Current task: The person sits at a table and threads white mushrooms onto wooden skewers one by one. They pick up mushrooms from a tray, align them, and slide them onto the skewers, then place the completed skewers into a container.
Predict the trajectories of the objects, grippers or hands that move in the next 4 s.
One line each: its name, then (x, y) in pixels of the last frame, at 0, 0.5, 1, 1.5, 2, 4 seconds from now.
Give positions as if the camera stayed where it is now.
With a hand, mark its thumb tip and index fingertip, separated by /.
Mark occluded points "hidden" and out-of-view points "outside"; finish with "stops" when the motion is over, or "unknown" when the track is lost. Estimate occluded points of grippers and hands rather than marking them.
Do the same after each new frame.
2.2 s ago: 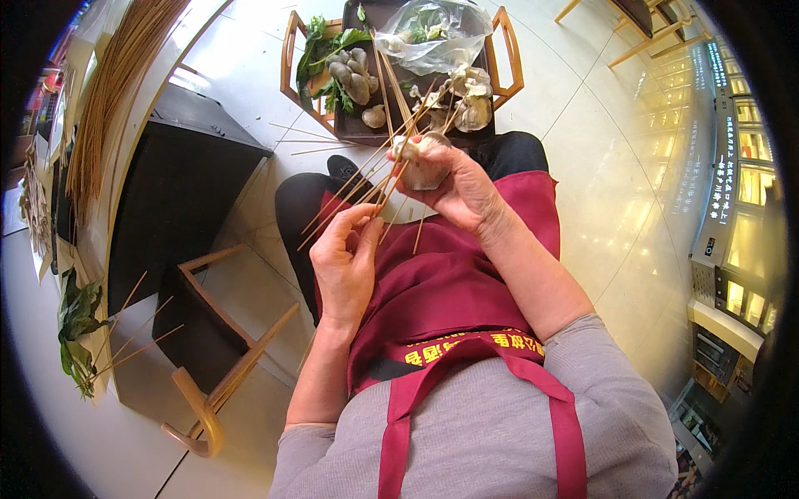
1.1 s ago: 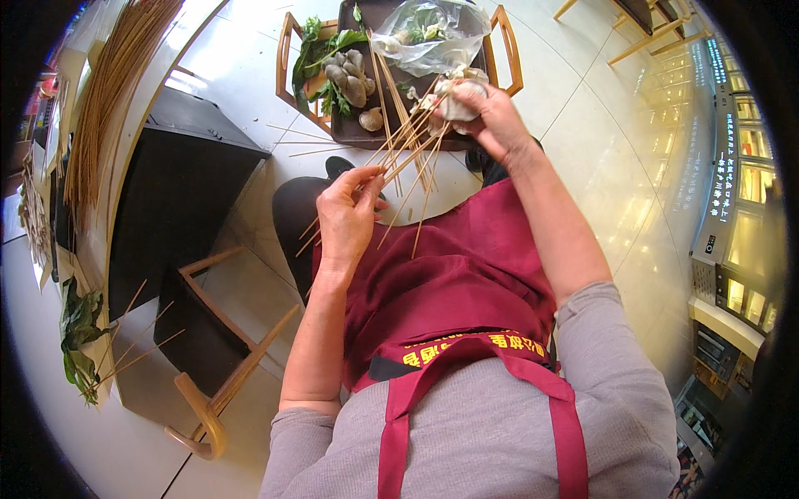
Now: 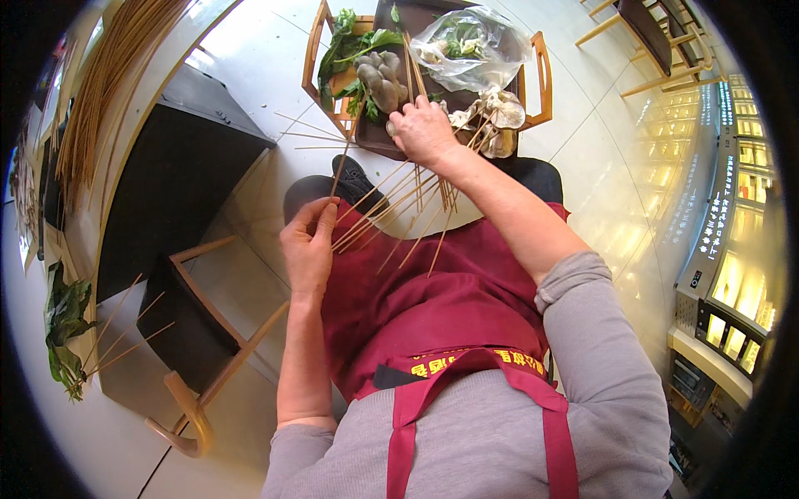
thin wooden skewer: (337, 178) (344, 180) (354, 173) (379, 176) (391, 195) (370, 196)
small beige oyster mushroom: (393, 128) (405, 125) (422, 121) (448, 116) (490, 145) (396, 186)
left hand: (332, 206)/(335, 200) (338, 211)/(342, 204) (346, 211)/(348, 204) (353, 225)/(355, 209) (361, 243)/(361, 225) (366, 214)/(368, 194)
right hand: (401, 130)/(404, 124) (409, 131)/(401, 117) (405, 127)/(410, 126) (444, 117)/(428, 93) (487, 123)/(461, 95) (477, 81)/(464, 74)

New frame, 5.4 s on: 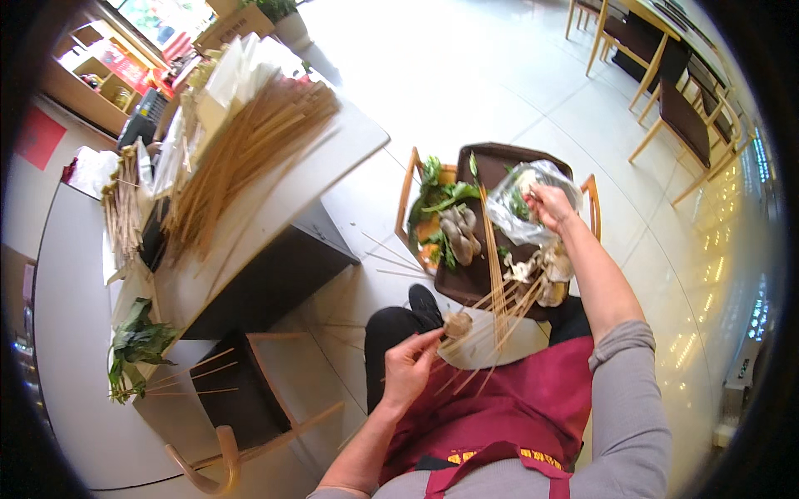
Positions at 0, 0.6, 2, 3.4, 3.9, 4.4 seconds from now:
thin wooden skewer: (441, 332) (441, 334) (446, 333) (463, 347) (460, 354) (459, 356)
small beige oyster mushroom: (457, 324) (458, 325) (463, 324) (484, 349) (478, 361) (477, 361)
pale gray oyster mushroom: hidden hidden hidden (518, 401) (508, 419) (507, 418)
left hand: (436, 342)/(440, 330) (438, 343)/(440, 330) (442, 344)/(445, 329) (453, 367)/(459, 354) (448, 379)/(454, 366) (450, 379)/(454, 366)
right hand: (529, 183)/(526, 188) (527, 191)/(532, 196) (528, 191)/(535, 181) (508, 322)/(489, 312) (511, 329)/(494, 323) (510, 333)/(493, 329)

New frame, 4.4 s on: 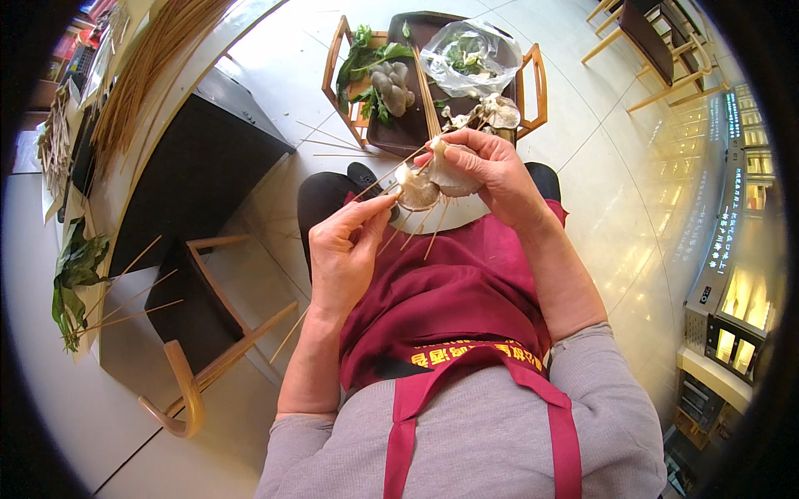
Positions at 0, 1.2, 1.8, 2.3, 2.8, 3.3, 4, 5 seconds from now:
thin wooden skewer: (396, 191) (388, 221) (454, 157) (456, 151) (451, 154) (451, 154) hidden hidden
small beige oyster mushroom: (416, 188) (424, 206) (504, 109) (496, 108) stops
pale gray oyster mushroom: (453, 170) (454, 202) (521, 106) (508, 107) stops
left hand: (387, 214)/(390, 197) (399, 213)/(406, 200) (416, 205)/(421, 195) (437, 186)/(438, 180) (411, 177)/(407, 178) (381, 175)/(377, 174) (403, 139)/(403, 136) (435, 121)/(430, 125)
right hand: (450, 145)/(429, 147) (440, 184)/(429, 187) (511, 101)/(511, 94) (509, 97)/(507, 88) (506, 97)/(505, 88) (495, 97)/(494, 87) (461, 98)/(466, 101) (442, 127)/(438, 108)

